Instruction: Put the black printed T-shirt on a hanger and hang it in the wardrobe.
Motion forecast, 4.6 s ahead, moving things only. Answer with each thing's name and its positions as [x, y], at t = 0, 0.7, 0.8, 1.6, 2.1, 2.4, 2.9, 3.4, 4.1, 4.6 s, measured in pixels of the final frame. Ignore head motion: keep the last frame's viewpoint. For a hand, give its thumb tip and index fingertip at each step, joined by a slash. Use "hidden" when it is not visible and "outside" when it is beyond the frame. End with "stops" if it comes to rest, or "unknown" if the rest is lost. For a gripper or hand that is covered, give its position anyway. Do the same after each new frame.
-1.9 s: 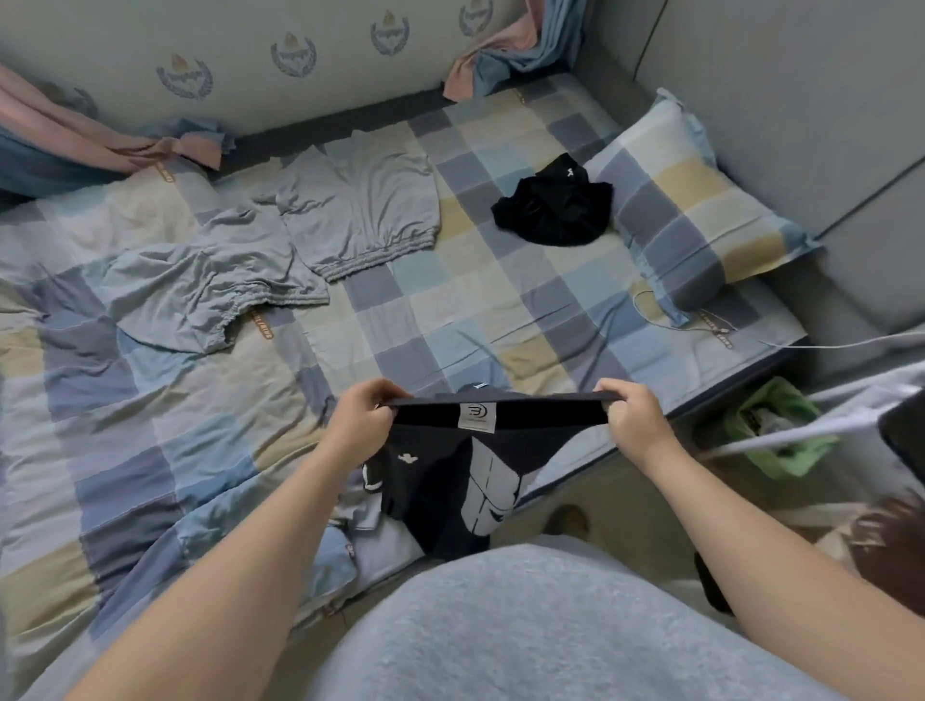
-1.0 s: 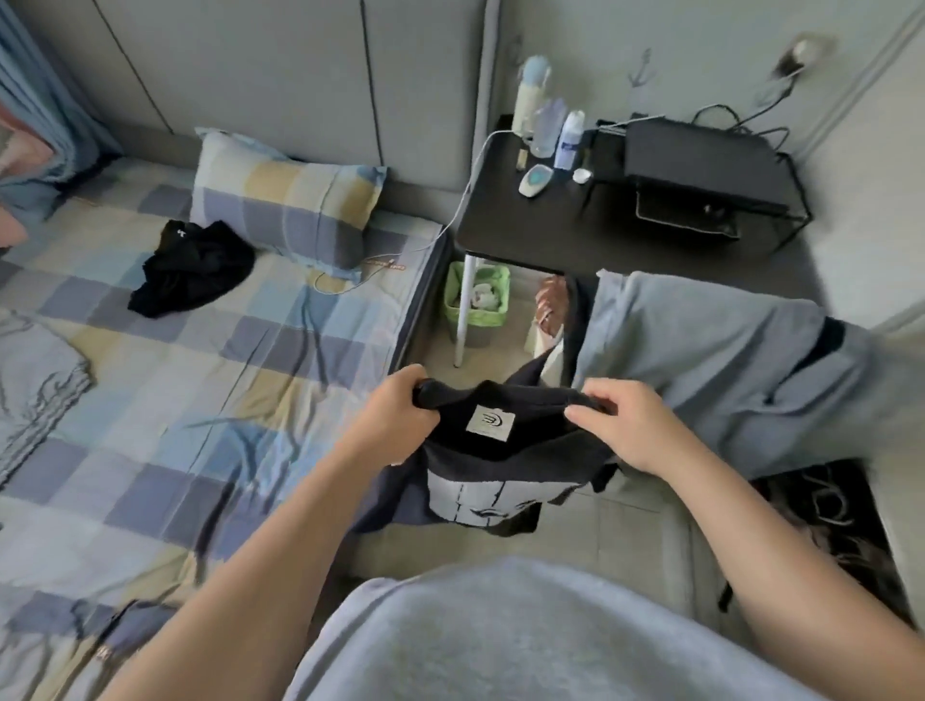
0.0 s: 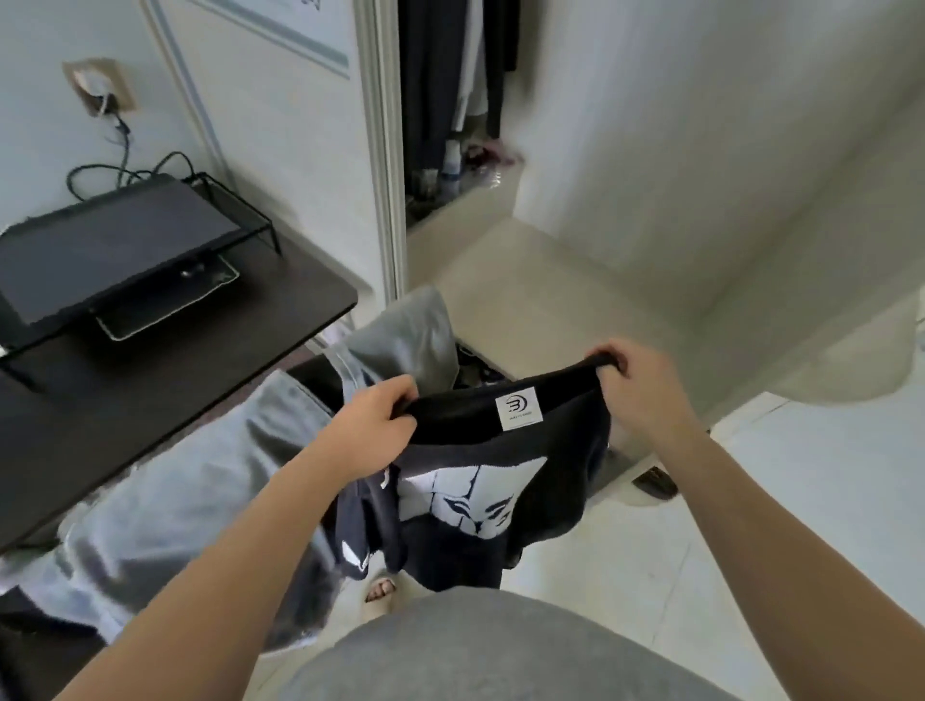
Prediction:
black printed T-shirt: [477, 499] [540, 176] [576, 95] outside outside outside outside outside hidden hidden
left hand: [395, 420]/[400, 419] outside outside unknown
right hand: [604, 366]/[579, 361] outside outside unknown

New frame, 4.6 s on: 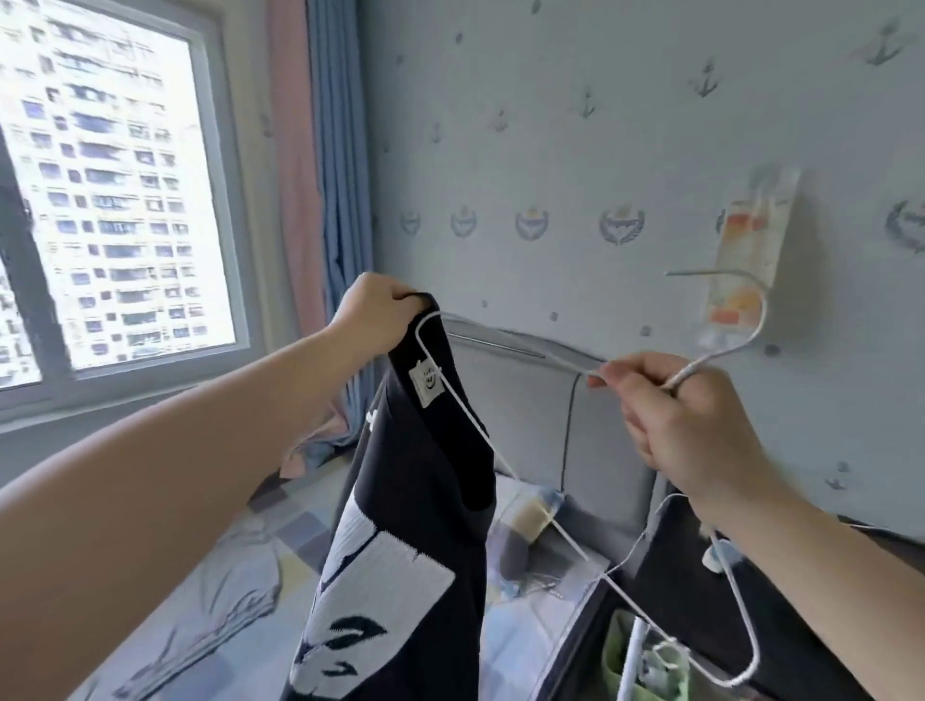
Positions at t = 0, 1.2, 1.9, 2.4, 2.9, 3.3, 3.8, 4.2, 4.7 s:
black printed T-shirt: [397, 556] [177, 681] outside [210, 695] outside outside outside outside outside
white wire hanger: [607, 455] [236, 623] [247, 627] [258, 594] [274, 594] [249, 627] [292, 646] [340, 662] [353, 674]
left hand: [420, 300]/[426, 317] [220, 573]/[244, 565] [251, 584]/[262, 594] [247, 574]/[254, 584] [259, 572]/[267, 582] [229, 611]/[221, 637] [272, 651]/[280, 643] [230, 636]/[238, 635] [200, 658]/[227, 627]
right hand: [606, 364]/[592, 384] [249, 568]/[242, 591] [286, 602]/[276, 625] [263, 636]/[267, 613] [320, 700]/outside [391, 690]/[395, 700] [291, 623]/[303, 639] [338, 621]/[343, 655] [357, 633]/[352, 662]

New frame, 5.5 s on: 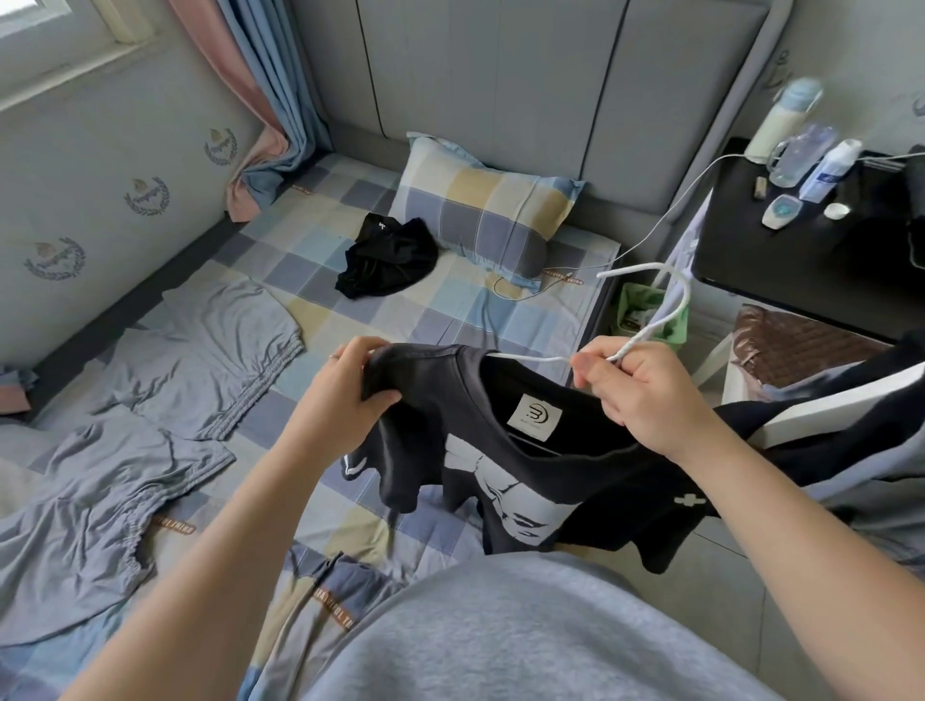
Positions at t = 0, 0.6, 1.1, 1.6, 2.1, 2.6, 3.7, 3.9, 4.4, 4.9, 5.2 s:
black printed T-shirt: [499, 477] [483, 474] [496, 494] [503, 480] [473, 459] [465, 443] [619, 507] [723, 581] outside outside outside
white wire hanger: [578, 390] [569, 405] [551, 418] [545, 407] [483, 358] [453, 351] [698, 417] [844, 494] outside hidden hidden
left hand: [392, 390]/[390, 353] [331, 355]/[368, 349] [433, 389]/[435, 404] [437, 383]/[443, 386] [365, 336]/[386, 332] [334, 341]/[354, 334] [572, 347]/[591, 349] [696, 394]/[692, 398] outside outside outside
right hand: [576, 350]/[580, 388] [563, 382]/[566, 409] [540, 392]/[545, 415] [536, 386]/[534, 407] [593, 433]/[588, 419] [620, 380]/[616, 375] [825, 507]/[871, 551] outside outside outside outside

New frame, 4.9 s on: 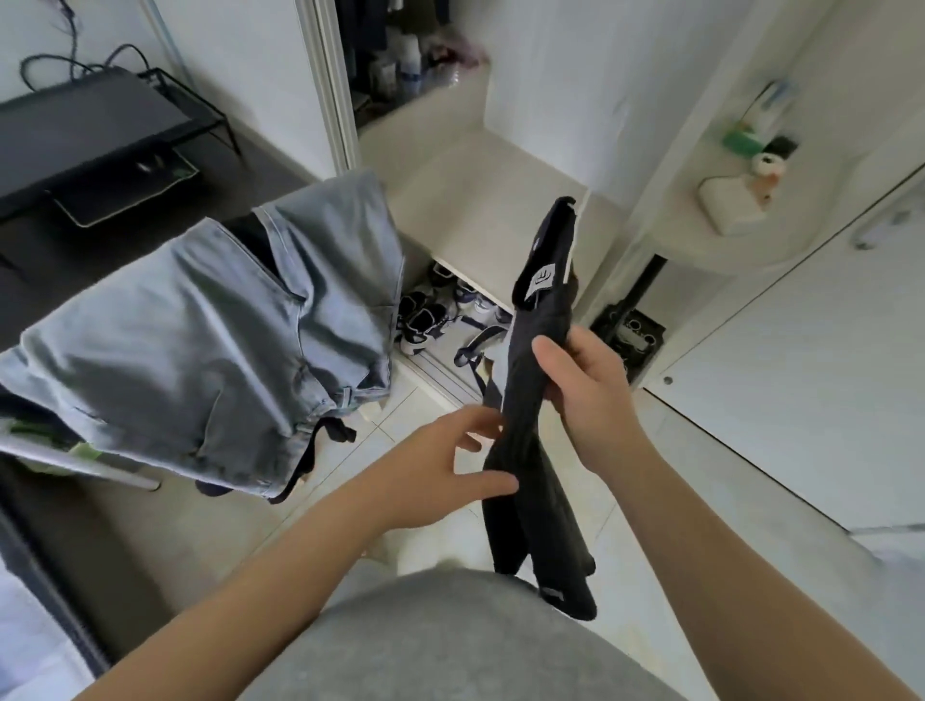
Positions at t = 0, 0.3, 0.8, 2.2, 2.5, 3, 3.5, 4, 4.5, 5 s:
black printed T-shirt: [535, 419] [517, 339] [474, 164] outside outside outside outside outside outside hidden
white wire hanger: [561, 282] [551, 174] outside outside outside outside outside outside hidden hidden
left hand: [515, 476]/[510, 423] [497, 357]/[490, 330] [423, 50]/[433, 42] outside outside outside outside outside outside unknown
right hand: [533, 341]/[520, 348] [506, 209]/[503, 225] outside unknown

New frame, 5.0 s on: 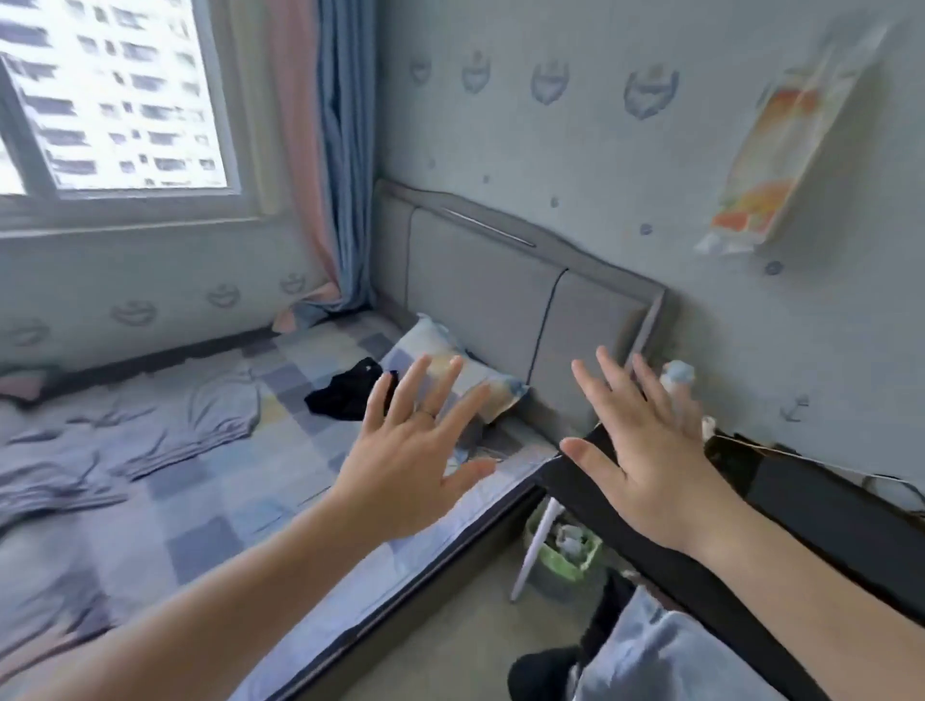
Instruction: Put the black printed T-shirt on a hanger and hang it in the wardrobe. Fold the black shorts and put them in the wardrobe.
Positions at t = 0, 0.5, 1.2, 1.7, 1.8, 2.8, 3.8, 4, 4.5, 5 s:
black shorts: [347, 392] [347, 392] [347, 392] [347, 392] [347, 392] [340, 403] [308, 496] [305, 501] [298, 520] [239, 484]
left hand: [491, 454]/[482, 378] [230, 515]/[208, 479] [231, 435]/[215, 424] [258, 437]/[256, 430] [269, 436]/[266, 429] [306, 420]/[305, 422] [288, 561]/[283, 566] [300, 516]/[292, 506] [287, 562]/[280, 559] [219, 535]/[209, 540]
right hand: [576, 433]/[576, 356] [294, 481]/[305, 440] [282, 404]/[287, 385] [299, 421]/[311, 409] [305, 421]/[316, 410] [331, 420]/[333, 417] [305, 541]/[317, 545] [310, 510]/[312, 487] [329, 540]/[328, 534] [293, 492]/[285, 480]

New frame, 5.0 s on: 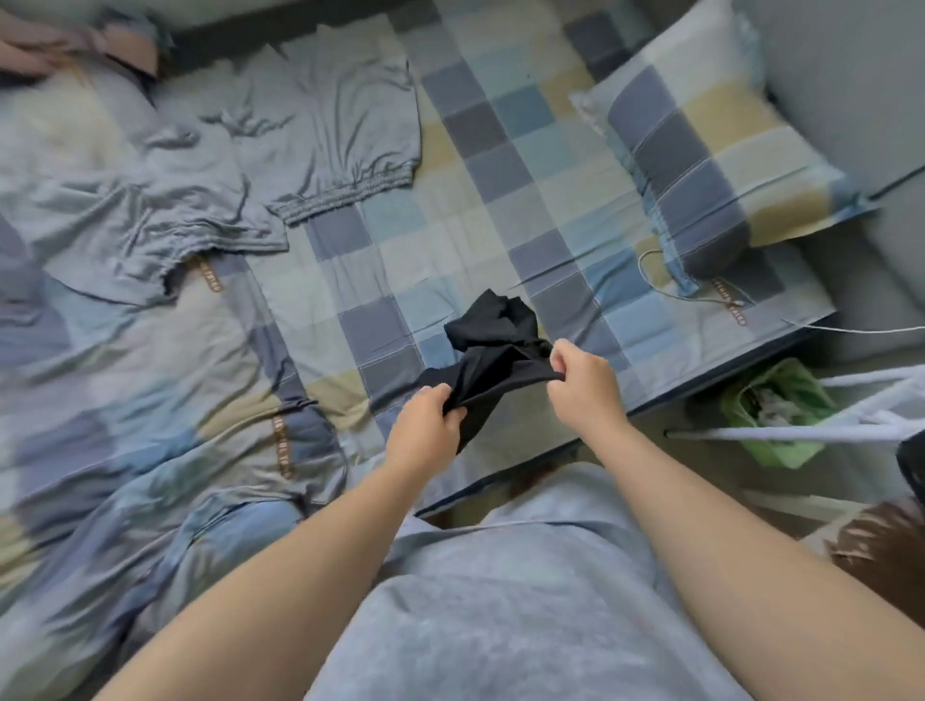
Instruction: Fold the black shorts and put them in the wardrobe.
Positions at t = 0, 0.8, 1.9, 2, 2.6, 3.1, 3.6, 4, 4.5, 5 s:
black shorts: [491, 354] [426, 452] [433, 489] [458, 478] [366, 409] [306, 450] [419, 394] [391, 403] [294, 474] [424, 340]
left hand: [457, 407]/[448, 416] [395, 250]/[374, 274] [357, 294]/[350, 246] [437, 386]/[425, 329] [346, 290]/[358, 320] [197, 169]/[249, 200] [404, 470]/[415, 374] [336, 269]/[358, 281] [278, 239]/[316, 258] [395, 362]/[409, 323]
right hand: [565, 383]/[564, 376] [339, 20]/[433, 69] [432, 181]/[406, 233] [441, 143]/[410, 214] [493, 123]/[468, 47] [420, 368]/[414, 374] [491, 248]/[457, 236] [399, 305]/[431, 182] [373, 328]/[359, 309] [478, 229]/[460, 200]

